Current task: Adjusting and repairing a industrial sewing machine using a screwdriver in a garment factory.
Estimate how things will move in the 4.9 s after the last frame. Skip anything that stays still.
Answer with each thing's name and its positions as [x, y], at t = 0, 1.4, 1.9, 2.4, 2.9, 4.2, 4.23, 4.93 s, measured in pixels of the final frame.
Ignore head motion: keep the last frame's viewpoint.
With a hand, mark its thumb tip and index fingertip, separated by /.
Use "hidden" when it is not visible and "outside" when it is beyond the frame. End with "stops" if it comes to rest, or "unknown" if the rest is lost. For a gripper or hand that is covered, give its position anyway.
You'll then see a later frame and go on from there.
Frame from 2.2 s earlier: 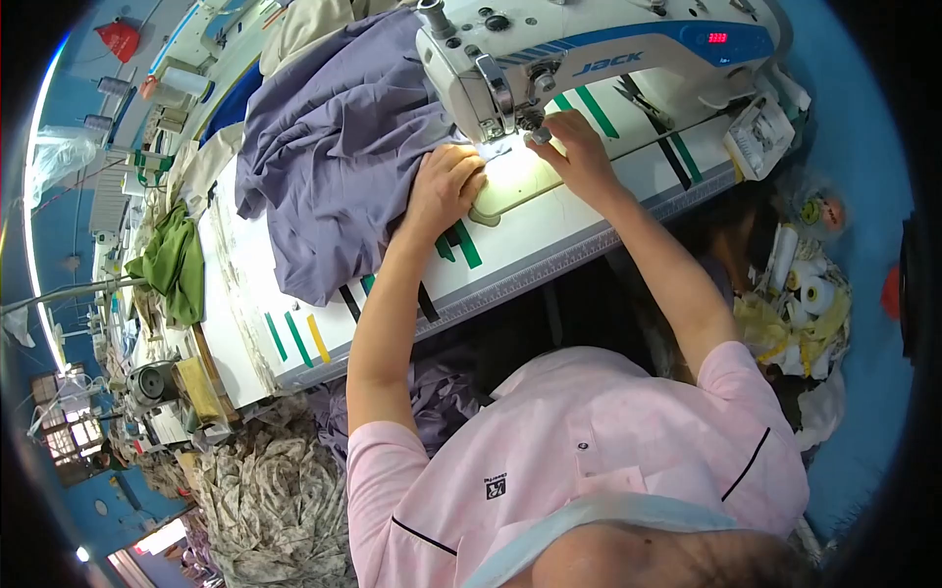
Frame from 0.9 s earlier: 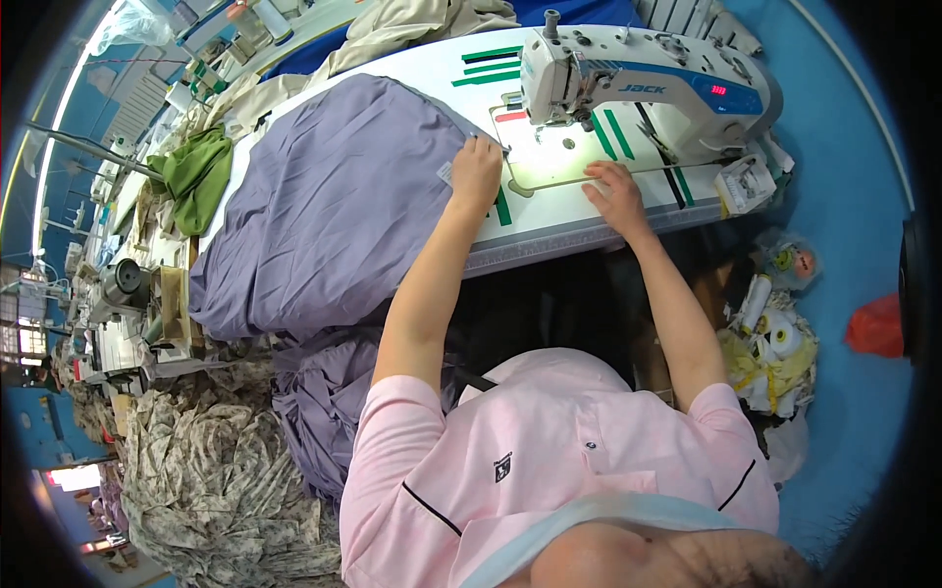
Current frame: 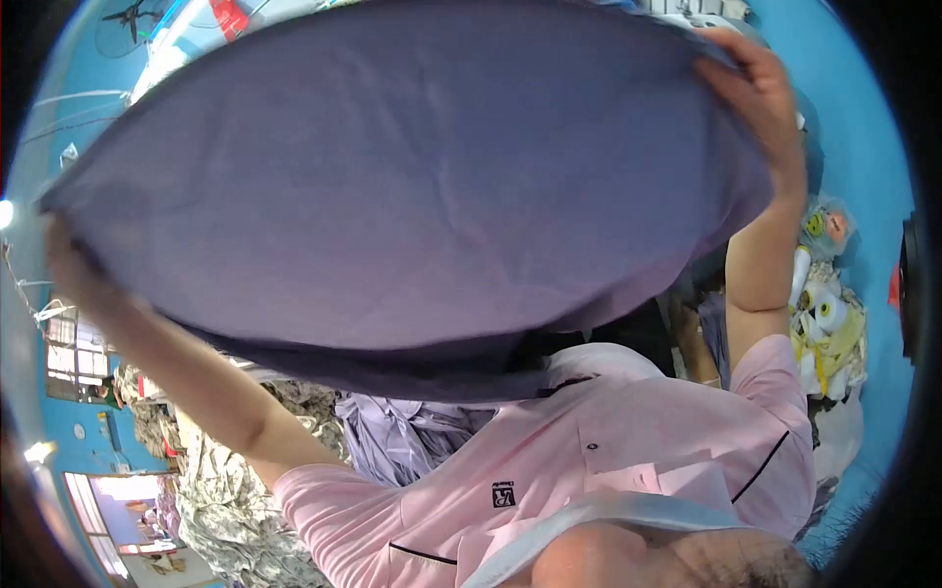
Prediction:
purple fabric piece: [419, 184] [548, 259] [552, 258] [553, 257] [541, 258] [555, 257] stops
left hand: [55, 218]/[69, 204] [559, 196]/[557, 195] [556, 197]/[553, 197] [567, 202]/[564, 203] [539, 187]/[544, 193] [512, 225]/[521, 231] [516, 233]/[523, 238] [524, 209]/[524, 200]
right hand: [697, 67]/[683, 36] [588, 212]/[595, 205] [579, 210]/[590, 209] [581, 207]/[581, 210] [553, 212]/[559, 192] [583, 204]/[579, 210] [588, 202]/[582, 205] [591, 186]/[576, 178]

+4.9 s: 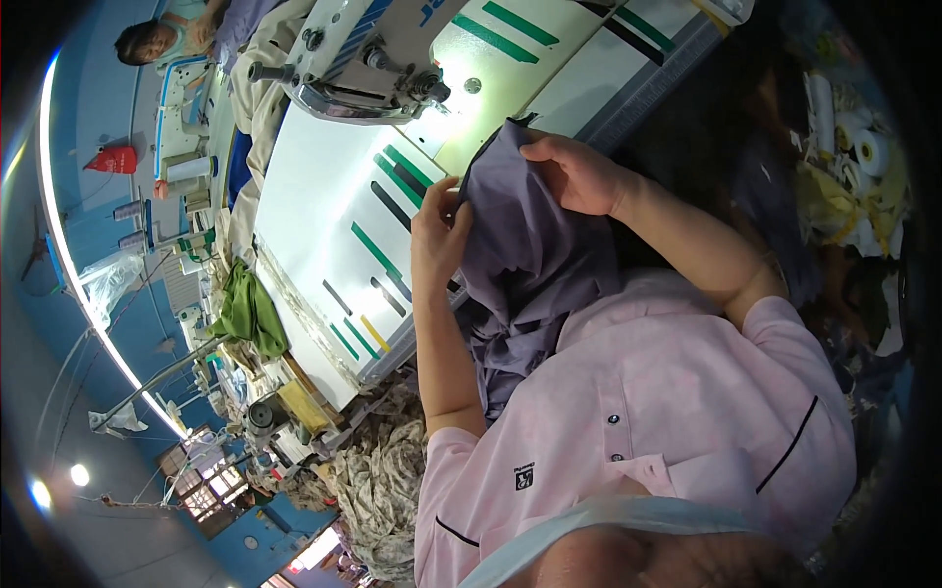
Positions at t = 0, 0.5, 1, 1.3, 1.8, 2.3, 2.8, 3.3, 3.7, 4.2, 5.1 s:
purple fabric piece: [530, 243] [524, 231] [512, 242] [508, 265] [507, 280] [508, 260] [525, 251] [531, 248] [535, 249] [530, 249] [483, 272]
left hand: [464, 203]/[459, 187] [464, 171]/[473, 174] [452, 169]/[462, 172] [456, 179]/[466, 177] [434, 188]/[451, 179] [435, 185]/[448, 169] [466, 196]/[470, 191] [453, 187]/[461, 191] [470, 183]/[469, 179] [470, 180]/[474, 175] [411, 204]/[408, 193]
right hand: [525, 148]/[500, 143] [520, 128]/[504, 128] [496, 147]/[486, 128] [489, 192]/[483, 169] [469, 224]/[453, 173] [495, 183]/[476, 157] [493, 187]/[475, 174] [499, 174]/[485, 165] [503, 175]/[487, 161] [505, 168]/[484, 160] [472, 238]/[482, 211]

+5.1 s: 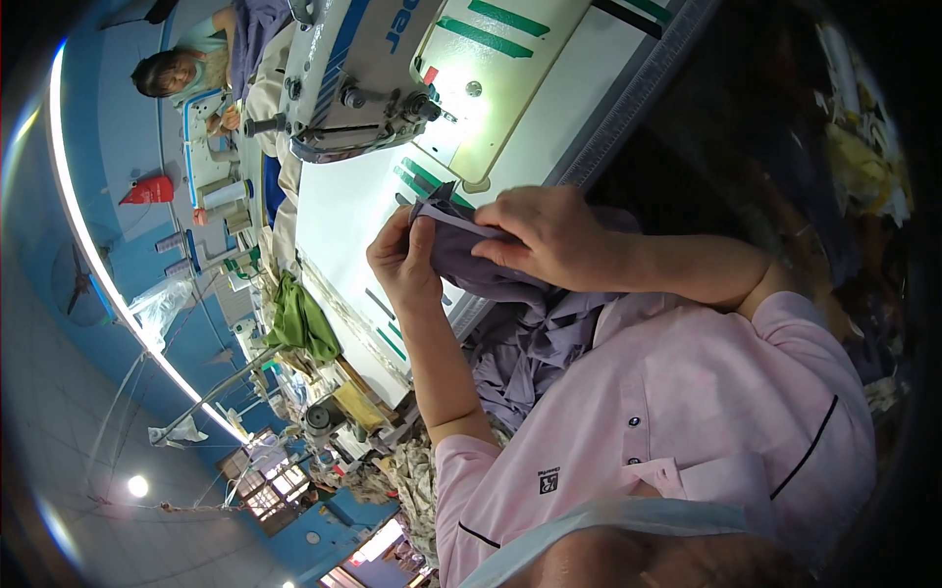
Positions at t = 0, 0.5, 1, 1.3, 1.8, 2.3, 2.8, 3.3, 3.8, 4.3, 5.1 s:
purple fabric piece: [500, 279] [496, 265] [535, 242] [566, 252] [577, 284] [609, 269] [558, 314] [489, 261] [482, 238] [461, 249] [458, 252]
left hand: [426, 218]/[423, 209] [413, 226]/[412, 213] [468, 177]/[468, 169] [525, 182]/[526, 174] [580, 300]/[559, 275] [533, 249]/[521, 242] [456, 360]/[454, 358] [363, 313]/[365, 314] [404, 181]/[393, 173] [505, 149]/[481, 124] [496, 153]/[469, 131]
right hand: [486, 248]/[490, 222] [502, 231]/[514, 220] [585, 228]/[590, 218] [558, 182]/[549, 148] [709, 197]/[707, 180] [787, 188]/[788, 176] [760, 124]/[755, 114] [498, 120]/[498, 108] [486, 102]/[493, 95] [486, 99]/[491, 91] [492, 104]/[469, 108]

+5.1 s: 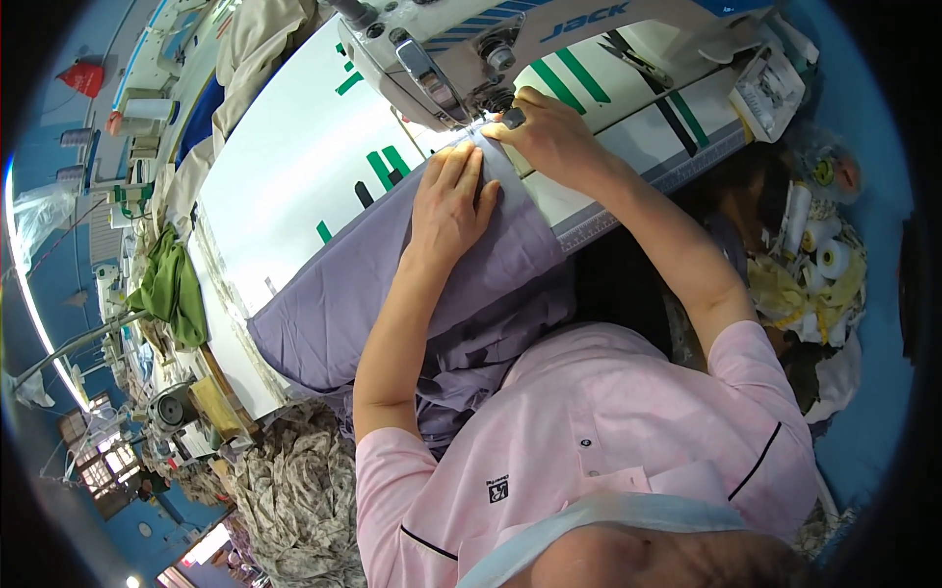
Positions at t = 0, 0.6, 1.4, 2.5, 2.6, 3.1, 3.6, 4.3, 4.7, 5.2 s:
purple fabric piece: [412, 272] [409, 271] [459, 283] [437, 278] [437, 279] [435, 277] [439, 283] [460, 299] [460, 304] [431, 275]
left hand: [493, 184]/[479, 150] [486, 180]/[475, 148] [471, 181]/[469, 151] [474, 171]/[471, 145] [471, 166]/[468, 140] [470, 166]/[466, 141] [477, 176]/[474, 150] [468, 227]/[463, 201] [457, 244]/[449, 218] [358, 318]/[330, 305]
right hand: [515, 135]/[491, 128] [519, 136]/[506, 129] [471, 224]/[447, 197] [497, 165]/[490, 148] [500, 158]/[497, 143] [500, 105]/[504, 102] [515, 184]/[511, 181] [555, 283]/[563, 280] [547, 287]/[548, 270] [551, 306]/[570, 295]

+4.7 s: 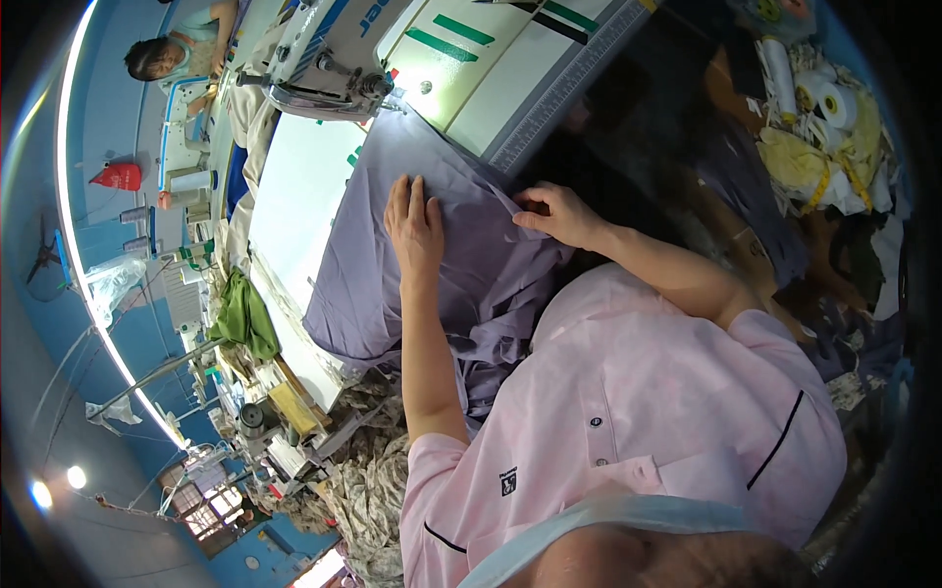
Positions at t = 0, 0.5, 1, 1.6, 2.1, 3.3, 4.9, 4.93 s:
purple fabric piece: [446, 250] [429, 238] [419, 228] [403, 218] [391, 205] [390, 237] [392, 210] [392, 210]
left hand: [431, 202]/[419, 183] [382, 290]/[360, 285] [358, 269]/[355, 269] [291, 212]/[289, 215] [357, 227]/[349, 231] [369, 265]/[348, 262] [340, 242]/[320, 238] [339, 242]/[320, 238]
right hand: [520, 215]/[521, 202] [542, 237]/[566, 226] [556, 256]/[599, 241] [539, 254]/[577, 240] [535, 241]/[572, 233] [556, 311]/[559, 300] [566, 247]/[579, 253] [567, 246]/[580, 252]

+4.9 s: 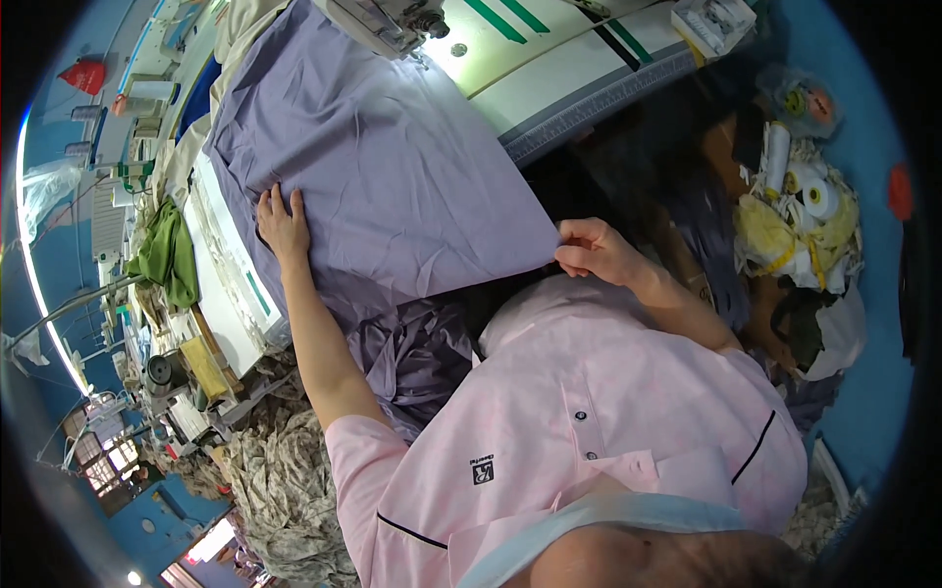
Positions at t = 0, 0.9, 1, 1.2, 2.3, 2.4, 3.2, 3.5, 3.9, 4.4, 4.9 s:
purple fabric piece: [375, 169] [367, 166] [362, 164] [326, 168] [304, 173] [292, 183] [289, 209] [279, 204] [277, 196] stops
left hand: [295, 192]/[274, 184] [318, 204]/[295, 195] [320, 190]/[297, 179] [372, 88]/[352, 71] [366, 97]/[348, 79] [353, 119]/[337, 100] [292, 172]/[279, 165] [324, 135]/[305, 123] [386, 39]/[376, 29] [389, 27]/[381, 17] [386, 4]/outside
right hand: [558, 251]/[568, 261] [570, 246]/[573, 240] [594, 228]/[586, 211] outside outside outside [492, 171]/[478, 156] [527, 148]/[514, 129] [638, 3]/outside unknown

